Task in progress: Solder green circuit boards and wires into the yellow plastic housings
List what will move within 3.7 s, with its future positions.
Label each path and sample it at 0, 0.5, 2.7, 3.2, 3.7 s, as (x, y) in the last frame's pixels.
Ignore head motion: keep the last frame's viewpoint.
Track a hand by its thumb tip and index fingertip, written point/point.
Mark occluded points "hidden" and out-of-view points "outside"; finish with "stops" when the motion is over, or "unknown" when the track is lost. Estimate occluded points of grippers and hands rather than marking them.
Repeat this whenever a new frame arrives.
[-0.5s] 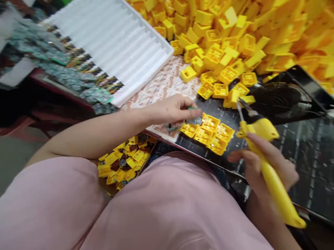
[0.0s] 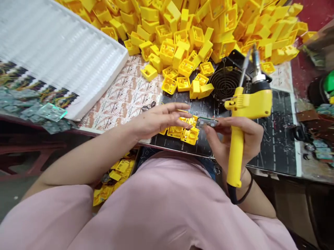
yellow soldering gun: (244, 113) (243, 123) (202, 151) (203, 151) (217, 145)
left hand: (188, 116)/(193, 111) (201, 115)/(207, 119) (169, 121)/(165, 126) stops
right hand: (203, 128)/(222, 122) (201, 132)/(222, 127) (193, 156)/(201, 159) (194, 156)/(203, 161) (210, 152)/(214, 145)

